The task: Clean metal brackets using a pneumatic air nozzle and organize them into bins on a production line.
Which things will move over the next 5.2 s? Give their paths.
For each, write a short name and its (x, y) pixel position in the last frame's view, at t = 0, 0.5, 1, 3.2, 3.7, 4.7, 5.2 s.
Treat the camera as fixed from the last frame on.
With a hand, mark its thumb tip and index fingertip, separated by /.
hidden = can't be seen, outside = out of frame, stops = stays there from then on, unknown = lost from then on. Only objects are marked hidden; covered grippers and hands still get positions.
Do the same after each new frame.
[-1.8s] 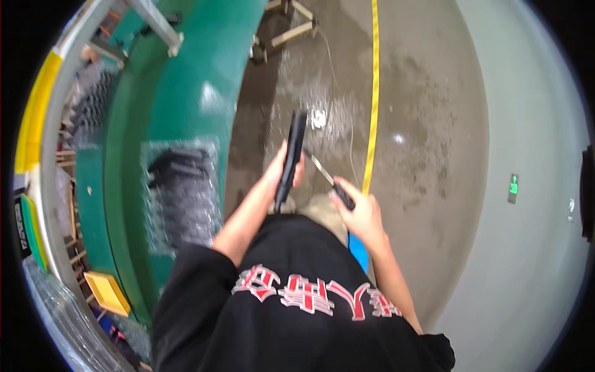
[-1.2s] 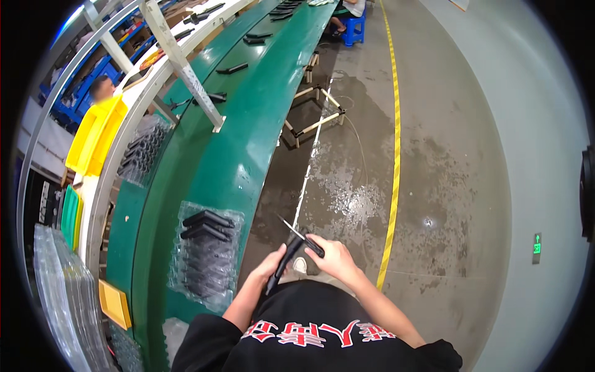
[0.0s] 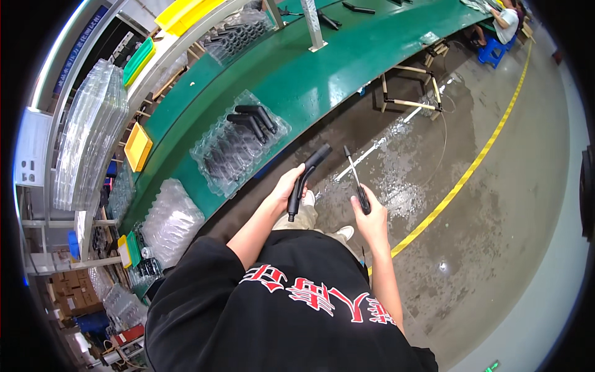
pneumatic air nozzle gun: (362, 196) (375, 187) (384, 184) (397, 229) (397, 230) (391, 225) (390, 226)
black angled tube bracket: (303, 177) (270, 82) (287, 36) (351, 23) hidden hidden hidden
black angled tube bracket: (249, 122) (249, 122) hidden (378, 161) (377, 168) (371, 164) (369, 165)
left hand: (298, 153)/(304, 162) (279, 90)/(271, 81) (294, 49)/(289, 43) (378, 146)/(379, 149) (375, 156)/(377, 159) (370, 151)/(369, 155) (367, 150)/(368, 154)
right hand: (355, 200)/(361, 188) (369, 190)/(375, 185) (377, 186)/(383, 186) (390, 230)/(397, 222) (393, 234)/(398, 226) (387, 228)/(391, 222) (385, 229)/(391, 223)

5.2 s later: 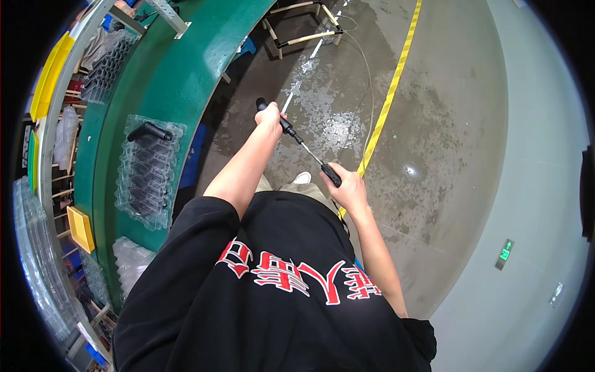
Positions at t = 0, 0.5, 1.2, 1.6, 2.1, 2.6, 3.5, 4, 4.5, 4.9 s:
pneumatic air nozzle gun: (330, 173) (326, 170) (321, 166) (311, 147) (329, 135) (309, 179) (313, 179) (315, 160) (311, 168) (311, 160)
black angled tube bracket: (280, 120) (279, 118) (276, 119) (264, 124) (268, 130) (267, 126) (272, 130) (276, 138) (267, 134) (272, 136)
left hand: (271, 106)/(274, 110) (273, 104)/(275, 108) (264, 105)/(281, 119) (255, 113)/(269, 129) (268, 123)/(272, 138) (260, 116)/(272, 126) (268, 121)/(276, 137) (270, 127)/(279, 144) (255, 125)/(270, 140) (266, 124)/(275, 142)

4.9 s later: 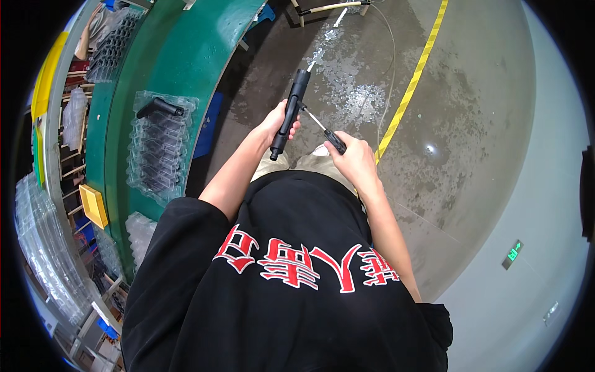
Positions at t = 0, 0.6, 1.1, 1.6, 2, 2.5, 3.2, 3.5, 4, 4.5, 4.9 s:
pneumatic air nozzle gun: (334, 140) (331, 150) (330, 155) (324, 165) (321, 165) (321, 165) (319, 167) (319, 174) (319, 163) (317, 159) (318, 157)
black angled tube bracket: (292, 111) (290, 111) (289, 112) (287, 111) (286, 110) (279, 108) stops
left hand: (286, 98)/(295, 117) (285, 97)/(294, 117) (283, 98)/(293, 117) (281, 99)/(291, 118) (280, 97)/(290, 116) (273, 96)/(285, 112) (267, 94)/(281, 110) stops
right hand: (332, 149)/(335, 144) (331, 157)/(334, 154) (329, 162)/(332, 159) (325, 173)/(327, 167) (321, 173)/(325, 166) (321, 172)/(325, 167) (321, 176)/(323, 168) (320, 182)/(322, 174) (320, 172)/(323, 166) (319, 167)/(322, 162) (319, 165)/(323, 159)

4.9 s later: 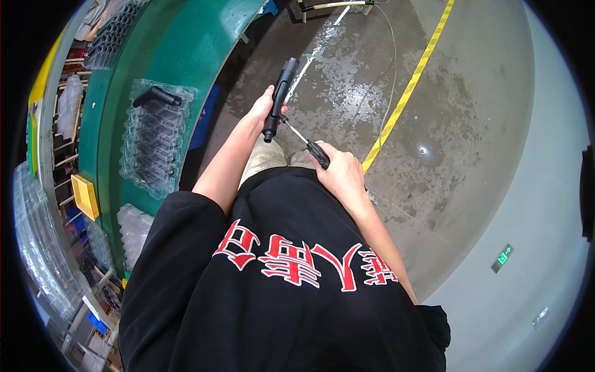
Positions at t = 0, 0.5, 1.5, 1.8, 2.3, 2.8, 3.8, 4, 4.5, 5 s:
pneumatic air nozzle gun: (317, 153) (317, 146) (322, 130) (326, 130) (322, 141) (320, 148) (315, 158) (313, 156) (317, 139) (323, 134)
right hand: (318, 161)/(322, 156) (318, 154)/(322, 148) (322, 138)/(328, 135) (326, 139)/(331, 136) (323, 149)/(326, 145) (321, 156)/(324, 151) (317, 167)/(319, 160) (316, 164)/(318, 158) (319, 149)/(323, 142) (323, 144)/(327, 137)

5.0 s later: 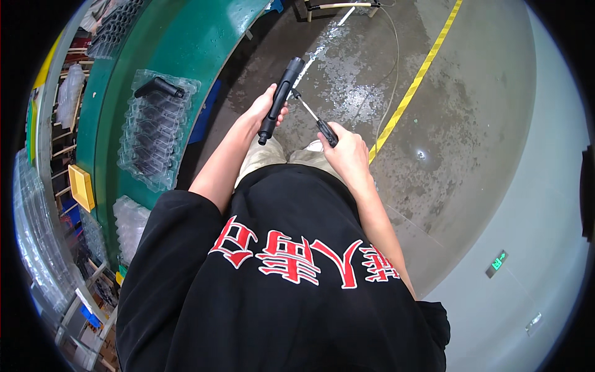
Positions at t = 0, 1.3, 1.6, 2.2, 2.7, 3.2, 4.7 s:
pneumatic air nozzle gun: (326, 132) (317, 163) (333, 151) (367, 144) (368, 147) (378, 109) (305, 162)
black angled tube bracket: (279, 100) (277, 98) (276, 96) (275, 94) (271, 102) (315, 109) (272, 99)
left hand: (274, 83)/(284, 103) (274, 81)/(282, 104) (289, 93)/(286, 101) (286, 105)/(283, 99) (279, 115)/(277, 110) (309, 121)/(307, 106) (272, 115)/(269, 109)
right hand: (326, 141)/(330, 135) (317, 172)/(318, 166) (328, 163)/(328, 154) (357, 149)/(358, 146) (357, 151)/(357, 150) (358, 110)/(363, 98) (298, 170)/(308, 151)

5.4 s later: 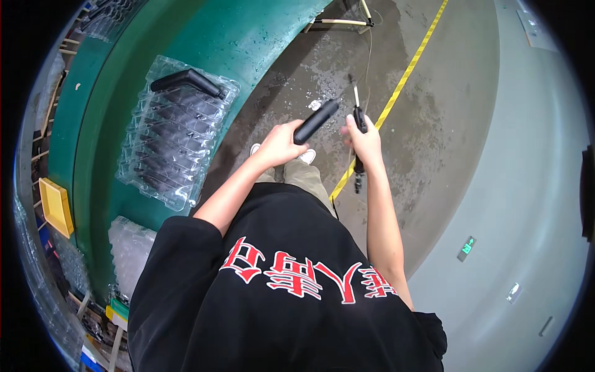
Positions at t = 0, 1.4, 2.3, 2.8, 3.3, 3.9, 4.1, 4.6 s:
pneumatic air nozzle gun: (360, 119) (425, 133) (450, 165) (435, 146) (397, 180) (379, 194) (378, 190) (371, 189)
black angled tube bracket: (305, 131) (384, 182) (420, 192) (410, 178) (327, 160) (316, 129) (317, 125) (307, 106)
left hand: (301, 145)/(299, 134) (384, 190)/(387, 177) (426, 209)/(428, 201) (407, 196)/(401, 184) (335, 143)/(342, 146) (333, 111)/(333, 117) (331, 108)/(329, 113) (318, 107)/(312, 111)
right hand: (346, 124)/(349, 119) (430, 143)/(409, 121) (460, 177)/(441, 158) (433, 148)/(414, 132) (390, 187)/(389, 166) (371, 200)/(372, 182) (370, 195)/(372, 179) (362, 193)/(367, 179)

